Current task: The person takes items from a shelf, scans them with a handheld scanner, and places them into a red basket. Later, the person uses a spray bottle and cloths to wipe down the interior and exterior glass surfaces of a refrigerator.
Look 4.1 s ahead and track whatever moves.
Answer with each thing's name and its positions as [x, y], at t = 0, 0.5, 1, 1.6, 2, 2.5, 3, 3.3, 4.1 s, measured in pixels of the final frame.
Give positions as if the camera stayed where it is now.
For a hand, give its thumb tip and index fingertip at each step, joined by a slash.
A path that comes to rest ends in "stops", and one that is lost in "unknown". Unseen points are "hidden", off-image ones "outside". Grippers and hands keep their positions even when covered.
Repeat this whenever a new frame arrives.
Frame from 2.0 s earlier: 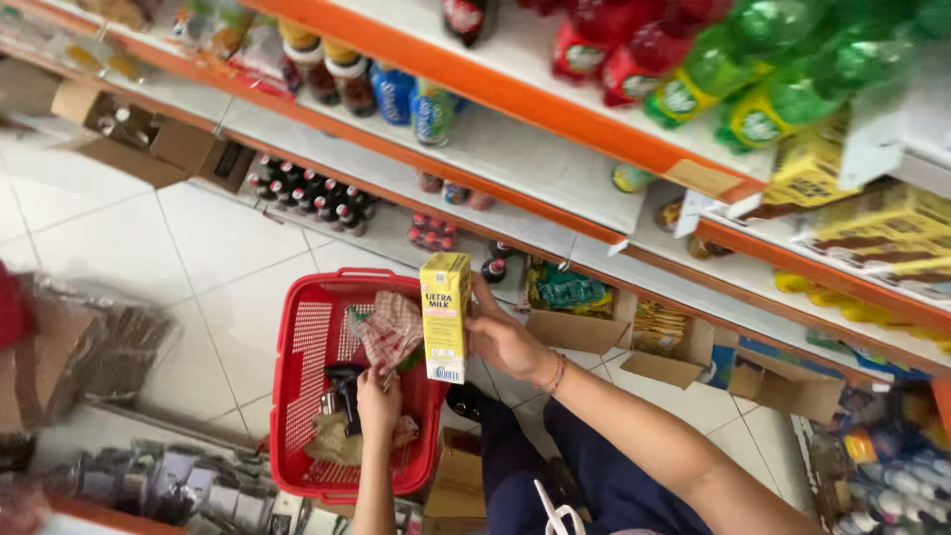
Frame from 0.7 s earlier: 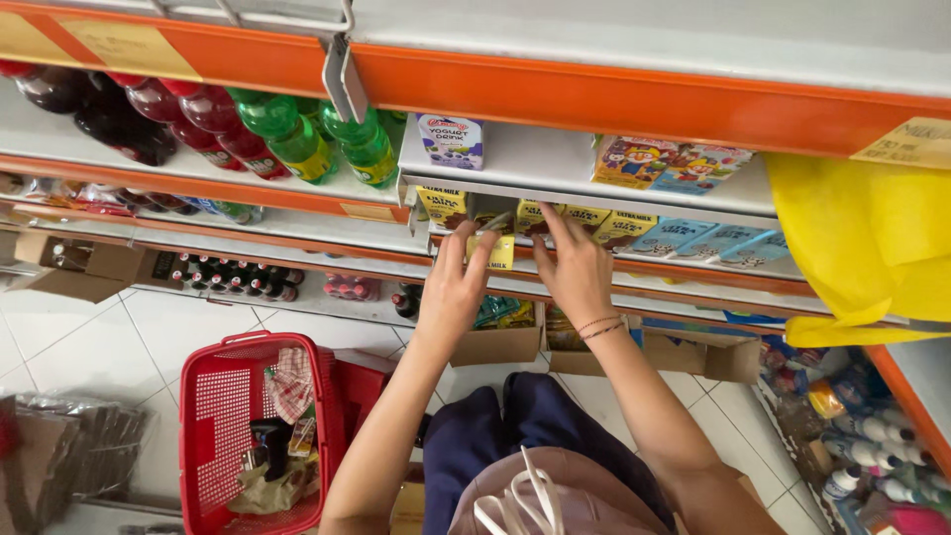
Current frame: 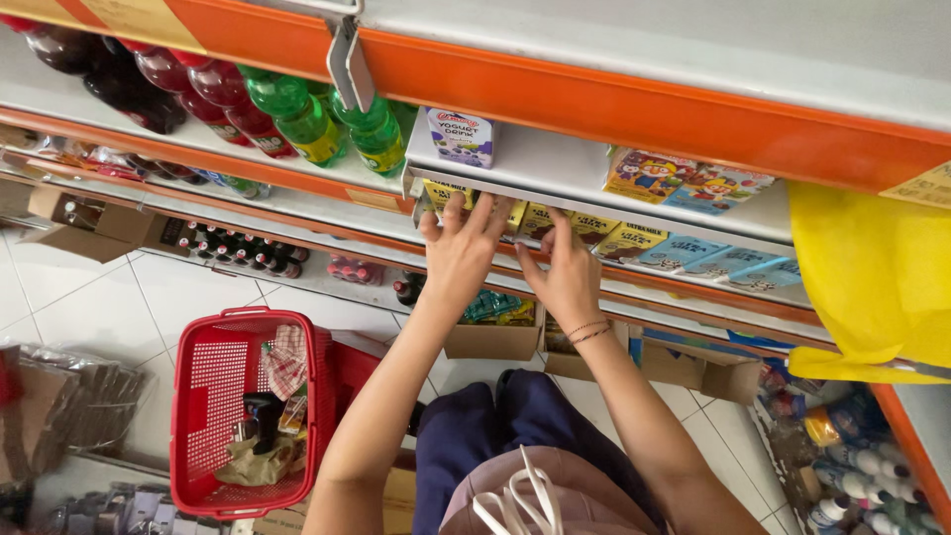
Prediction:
yellow Ultra Milk carton: [502, 213] [498, 206] [498, 198] [526, 213] stops
black handheld barcode scanner: [263, 418] [263, 418] [263, 418] [263, 418] [263, 418] [263, 418] [263, 418] [263, 418] [270, 373]
brown and yellow cartoon milk carton: hidden hidden hidden hidden hidden hidden [310, 382] [290, 376] [283, 310]
olive green cloth: [260, 462] [260, 462] [260, 462] [260, 462] [260, 462] [280, 408] [301, 413] [295, 408] [316, 388]
left hand: [491, 231]/[505, 192] [502, 222]/[509, 188] [505, 219]/[510, 181] [363, 464]/[345, 439] [278, 437]/[254, 436] [289, 415]/[276, 415] [303, 415]/[305, 417] [315, 421]/[300, 410] [296, 378]/[278, 372]
right hand: [520, 245]/[549, 208] [522, 237]/[550, 207] [522, 237]/[550, 198] [400, 353]/[390, 310] [284, 380]/[270, 367] [292, 376]/[285, 367] [317, 373]/[294, 374] [303, 378]/[283, 366] [306, 327]/[279, 299]

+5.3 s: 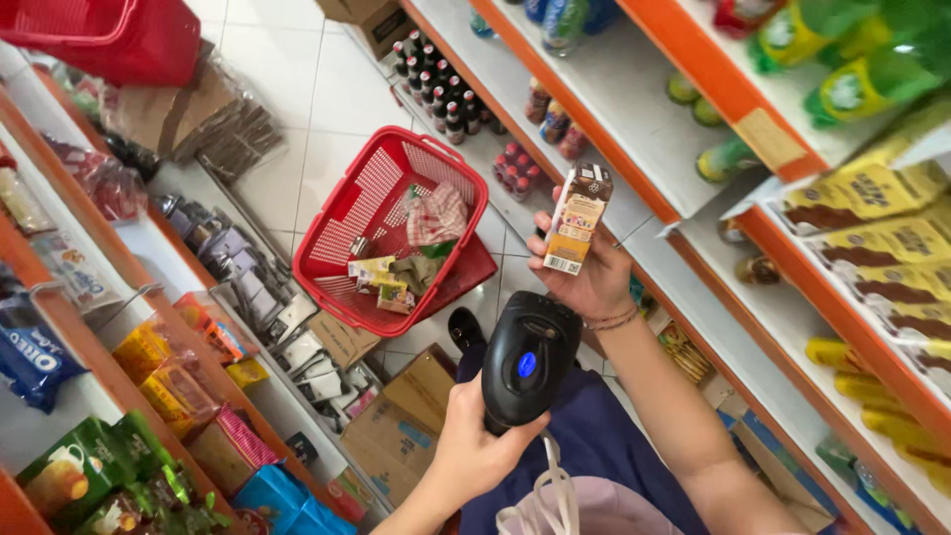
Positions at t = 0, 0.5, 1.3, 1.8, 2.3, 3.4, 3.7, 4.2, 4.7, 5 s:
black handheld barcode scanner: [528, 361] [684, 401] outside [887, 193] [900, 202] [574, 305] [425, 314] [364, 247] [367, 231] [347, 231]
brown and yellow cartoon milk carton: [576, 220] [795, 331] outside outside outside hidden hidden hidden hidden hidden
left hand: [542, 414]/[532, 386] [725, 448]/[711, 440] [909, 305]/[926, 270] [879, 246]/[888, 216] [882, 257]/[894, 225] [589, 338]/[581, 321] [453, 329]/[450, 329] [386, 250]/[382, 248] [390, 237]/[389, 234] [383, 246]/[375, 239]
right hand: [598, 230]/[555, 191] [777, 355]/[769, 297] outside outside outside [698, 274]/[739, 236] [506, 249]/[499, 227] [405, 232]/[396, 217] [401, 226]/[391, 211] [409, 203]/[400, 192]

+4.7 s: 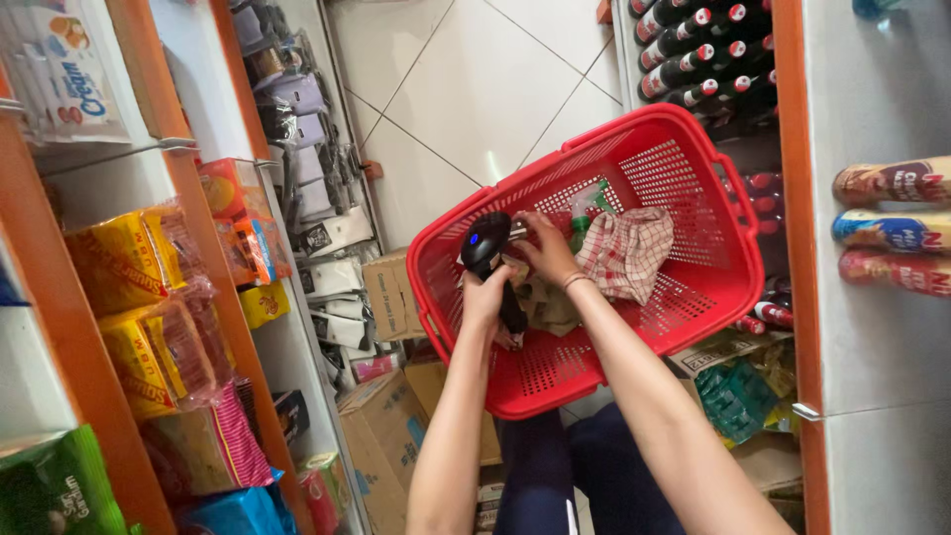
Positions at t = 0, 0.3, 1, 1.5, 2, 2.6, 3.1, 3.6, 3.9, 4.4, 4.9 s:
black handheld barcode scanner: [486, 248] [484, 293] outside hidden hidden hidden outside outside hidden hidden hidden
brown and orange cartoon milk carton: [517, 229] [546, 263] outside hidden outside hidden hidden hidden hidden hidden hidden
left hand: [508, 269]/[507, 261] [517, 339]/[511, 316] outside unknown
right hand: [521, 242]/[521, 213] [576, 260]/[572, 232] outside unknown

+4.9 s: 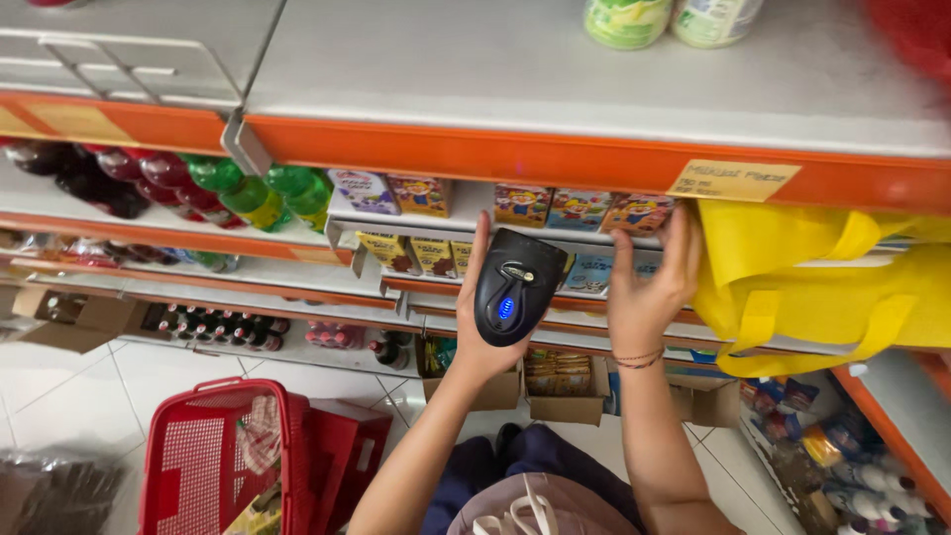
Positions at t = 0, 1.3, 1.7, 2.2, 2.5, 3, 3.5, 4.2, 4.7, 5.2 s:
black handheld barcode scanner: [516, 287] [264, 487] [272, 474] [262, 478] [242, 479] [226, 496] outside [373, 506] [425, 451] [412, 422]
brown and green cartoon milk carton: hidden hidden hidden hidden [296, 459] [234, 449] [132, 489] [340, 375] [447, 303] [465, 287]
left hand: [541, 295]/[500, 225] [276, 474]/[274, 479] [281, 462]/[275, 470] [274, 467]/[278, 466] [256, 470]/[259, 469] [248, 485]/[241, 487] outside/[135, 532] [411, 529]/[395, 519] [465, 486]/[450, 479] [429, 462]/[420, 447]
right hand: [619, 231]/[678, 201] [275, 436]/[260, 430] [314, 455]/[295, 453] [326, 462]/[316, 461] [325, 457]/[314, 457] [255, 438]/[258, 441] [196, 493]/[181, 484] [369, 348]/[314, 301] [468, 294]/[428, 231] [487, 278]/[465, 220]

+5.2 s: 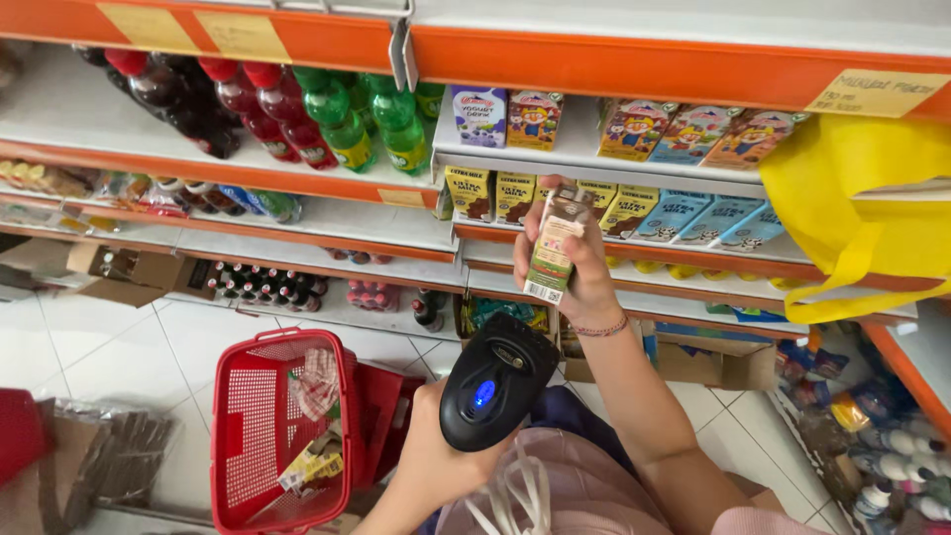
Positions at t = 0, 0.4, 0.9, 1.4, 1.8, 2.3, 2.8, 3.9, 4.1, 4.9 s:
black handheld barcode scanner: [496, 382] [484, 246] [471, 172] [482, 158] [474, 153] [474, 149] [472, 153] [431, 211] [394, 312] [254, 423]
brown and green cartoon milk carton: [557, 247] [595, 181] [587, 136] [575, 114] [570, 115] [573, 119] [561, 114] stops
left hand: [515, 421]/[505, 406] [514, 290]/[505, 261] [503, 209]/[456, 143] [517, 199]/[472, 123] [510, 199]/[448, 120] [499, 200]/[487, 148] [499, 204]/[444, 122] [464, 261]/[454, 198] [445, 335]/[433, 304] [292, 412]/[285, 420]
right hand: [572, 240]/[544, 184] [577, 200]/[613, 157] [572, 167]/[615, 135] [571, 151]/[617, 115] [567, 152]/[611, 112] [568, 157]/[601, 123] [576, 159]/[605, 129] [566, 167]/[584, 147] [478, 220]/[485, 204] [326, 405]/[313, 395]

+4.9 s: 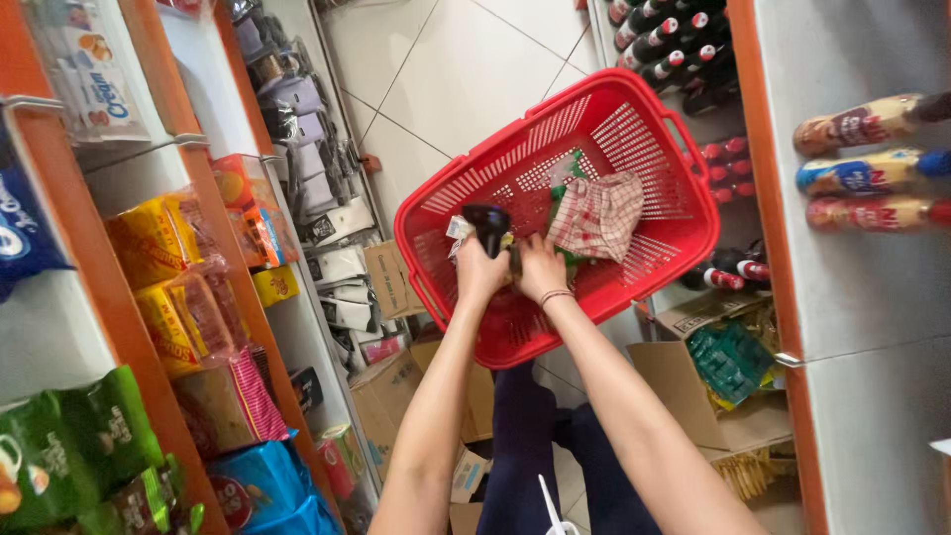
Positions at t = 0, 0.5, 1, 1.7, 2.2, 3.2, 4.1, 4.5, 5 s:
black handheld barcode scanner: [486, 227] [520, 205] [474, 228] stops
olive green cloth: [519, 265] [528, 266] [577, 263] [589, 345] outside hidden hidden hidden hidden
yellow Ultra Milk carton: hidden [500, 273] [482, 279] [689, 491] outside hidden hidden hidden hidden
left hand: [501, 246]/[483, 235] [503, 231]/[508, 210] [492, 270]/[486, 257] outside/[634, 492] outside/[713, 506] unknown
right hand: [515, 271]/[520, 246] [538, 248]/[533, 230] [622, 276]/[609, 267] [692, 443]/[649, 388] outside unknown

